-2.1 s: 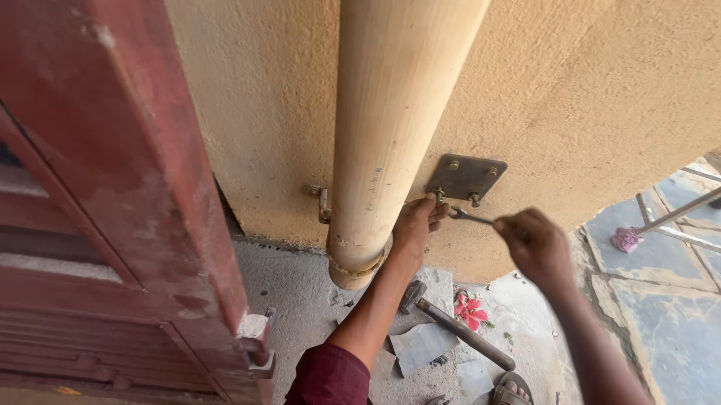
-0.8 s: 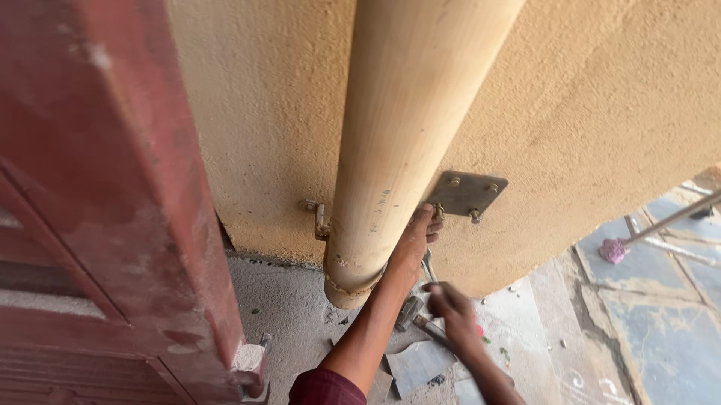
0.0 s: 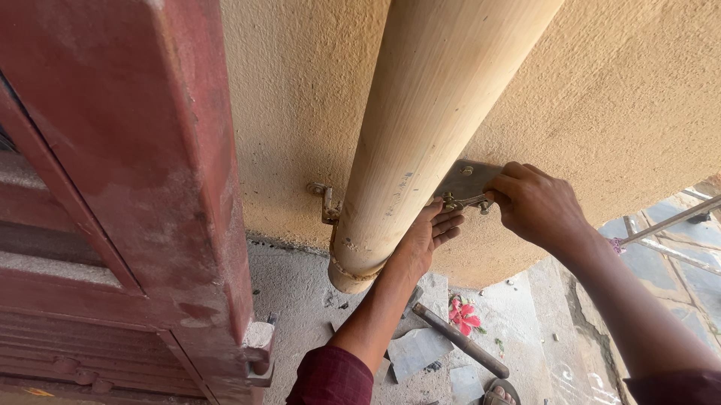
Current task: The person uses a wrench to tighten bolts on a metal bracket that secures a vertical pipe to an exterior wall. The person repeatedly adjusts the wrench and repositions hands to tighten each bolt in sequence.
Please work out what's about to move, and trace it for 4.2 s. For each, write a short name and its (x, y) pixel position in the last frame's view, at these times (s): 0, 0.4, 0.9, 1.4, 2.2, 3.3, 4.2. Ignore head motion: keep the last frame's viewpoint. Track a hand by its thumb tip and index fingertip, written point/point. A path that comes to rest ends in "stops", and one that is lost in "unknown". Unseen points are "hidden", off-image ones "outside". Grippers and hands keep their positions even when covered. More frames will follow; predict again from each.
steel open-end wrench: (478, 199) (478, 203) (488, 212) (498, 221) (474, 193) (451, 238) (519, 357)
left hand: (440, 201)/(449, 205) (443, 203)/(445, 205) (463, 210)/(451, 208) (441, 201)/(453, 210) (443, 205)/(451, 206) (457, 205)/(450, 209) (455, 208)/(456, 218)
right hand: (493, 192)/(494, 189) (491, 201)/(492, 196) (412, 254)/(412, 246) (514, 229)/(515, 230) (491, 182)/(493, 187) (456, 229)/(441, 234) (539, 361)/(545, 366)

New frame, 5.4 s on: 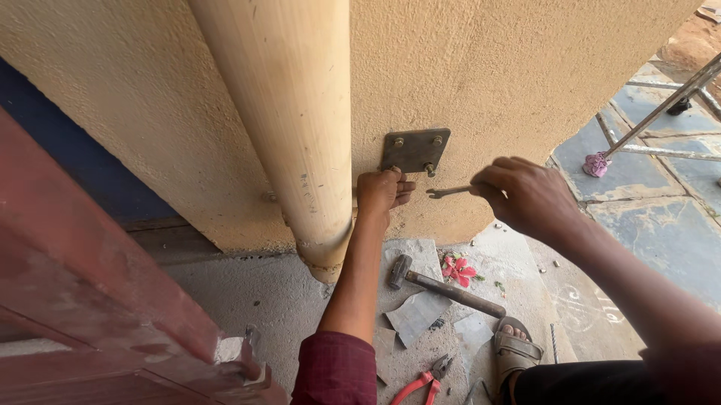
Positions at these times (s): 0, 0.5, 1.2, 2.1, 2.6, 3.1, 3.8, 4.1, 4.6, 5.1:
steel open-end wrench: (460, 190) (417, 168) (408, 164) (441, 192) (411, 161) (412, 161) (414, 162) (417, 167) (413, 223) (411, 155)
left hand: (398, 167)/(404, 176) (396, 188)/(396, 179) (397, 183)/(397, 177) (391, 183)/(393, 173) (395, 180)/(391, 173) (398, 180)/(389, 176) (384, 174)/(400, 175) (382, 172)/(393, 174) (381, 166)/(392, 175) (385, 175)/(394, 173)
right hand: (476, 189)/(480, 188) (424, 155)/(428, 157) (420, 155)/(422, 156) (457, 193)/(455, 194) (417, 149)/(418, 145) (373, 238)/(371, 230) (425, 153)/(428, 155) (434, 168)/(434, 167) (423, 230)/(419, 229) (421, 145)/(426, 149)

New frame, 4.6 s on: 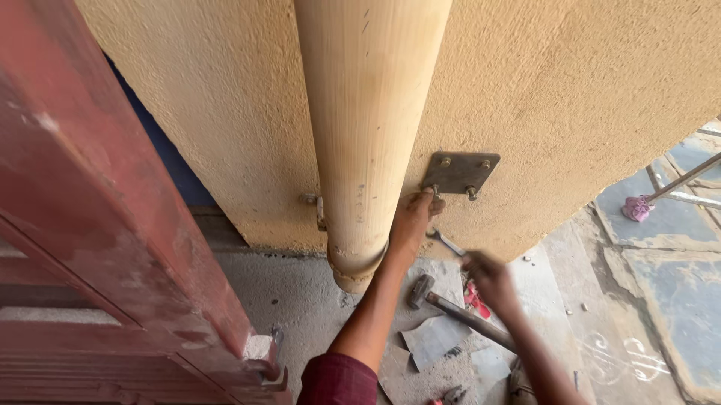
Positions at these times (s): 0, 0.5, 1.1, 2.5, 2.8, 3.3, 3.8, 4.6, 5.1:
steel open-end wrench: (454, 247) (466, 179) hidden (468, 180) (445, 231) (485, 230) (523, 311) (516, 260) (519, 269)
left hand: (431, 186)/(440, 196) (434, 195)/(443, 194) (445, 196)/(439, 202) (433, 192)/(442, 191) (447, 189)/(441, 195) (446, 189)/(452, 198) (445, 192)/(457, 203) (453, 196)/(438, 203) (453, 197)/(441, 208)
right hand: (464, 256)/(459, 254) (479, 170)/(483, 175) (414, 250)/(406, 247) (490, 177)/(491, 180) (446, 233)/(439, 235) (504, 242)/(501, 246) (559, 323)/(560, 321) (544, 266)/(545, 267) (542, 276)/(548, 282)

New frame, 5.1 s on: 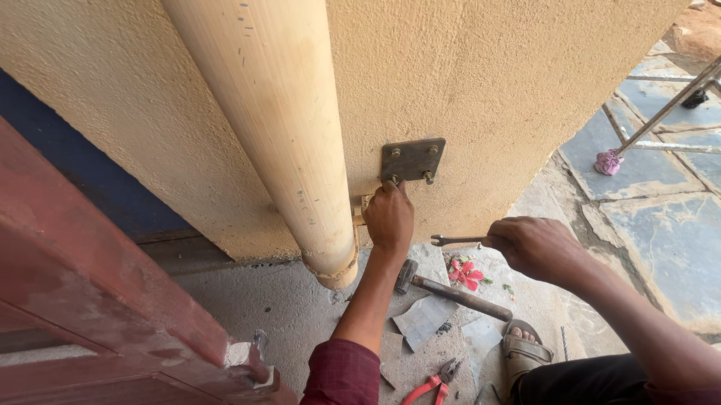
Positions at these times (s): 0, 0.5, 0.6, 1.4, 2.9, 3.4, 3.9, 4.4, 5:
steel open-end wrench: (466, 240) (466, 240) (467, 241) (463, 244) hidden hidden hidden (465, 246) (472, 254)
left hand: (403, 183)/(395, 196) (403, 184)/(397, 199) (401, 182)/(395, 199) (394, 188)/(402, 199) (385, 155)/(392, 168) unknown

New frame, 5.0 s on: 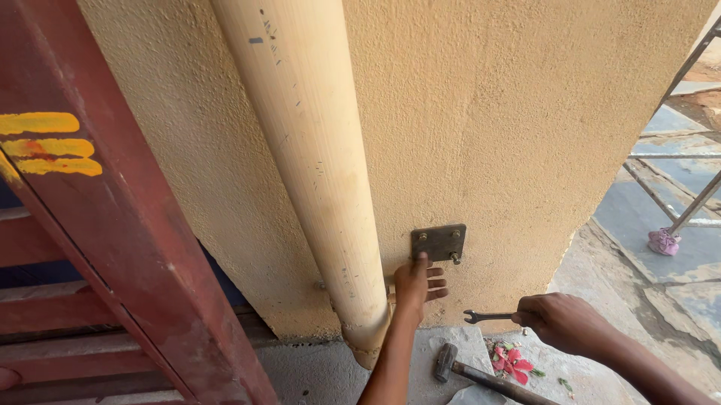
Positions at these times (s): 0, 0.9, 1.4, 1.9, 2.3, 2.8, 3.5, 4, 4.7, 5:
left hand: (427, 258)/(436, 272) (429, 260)/(420, 270) (427, 257)/(422, 271) (431, 253)/(434, 264) (417, 256)/(431, 265) (414, 257)/(429, 265) (428, 254)/(429, 263) (426, 255)/(422, 268) (429, 254)/(418, 270) (429, 257)/(430, 268)
right hand: (515, 318)/(525, 323) (505, 318)/(518, 324) (503, 312)/(517, 321) (503, 309)/(515, 315) (506, 311)/(518, 316) (505, 312)/(517, 317) (507, 311)/(517, 317) (508, 311)/(520, 318) (511, 314)/(524, 319) (519, 319)/(534, 325)

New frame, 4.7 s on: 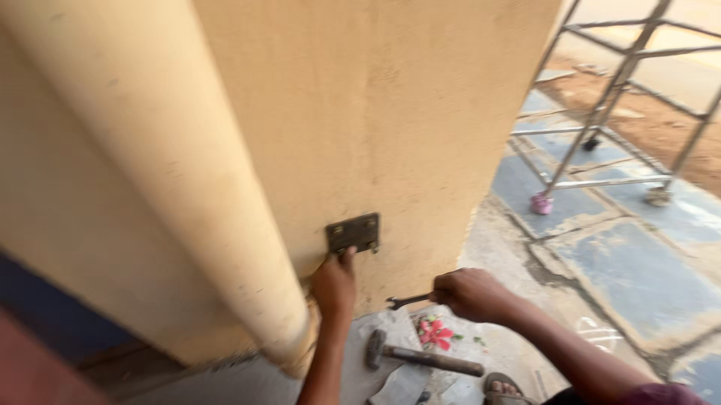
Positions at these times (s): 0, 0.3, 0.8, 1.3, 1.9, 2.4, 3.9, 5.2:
steel open-end wrench: (415, 299) (421, 304) (423, 304) (425, 313) (424, 310) (422, 308) (352, 247) (361, 251)
left hand: (352, 251)/(344, 269) (352, 253)/(356, 265) (351, 251)/(360, 260) (347, 257)/(355, 264) (346, 252)/(354, 264) (341, 251)/(350, 262) (342, 258)/(345, 256) (338, 254)/(340, 254)
right hand: (434, 299)/(446, 300) (441, 302)/(455, 305) (443, 306)/(454, 309) (446, 310)/(452, 311) (442, 306)/(449, 306) (442, 306)/(451, 308) (364, 236)/(369, 238) (371, 252)/(374, 248)

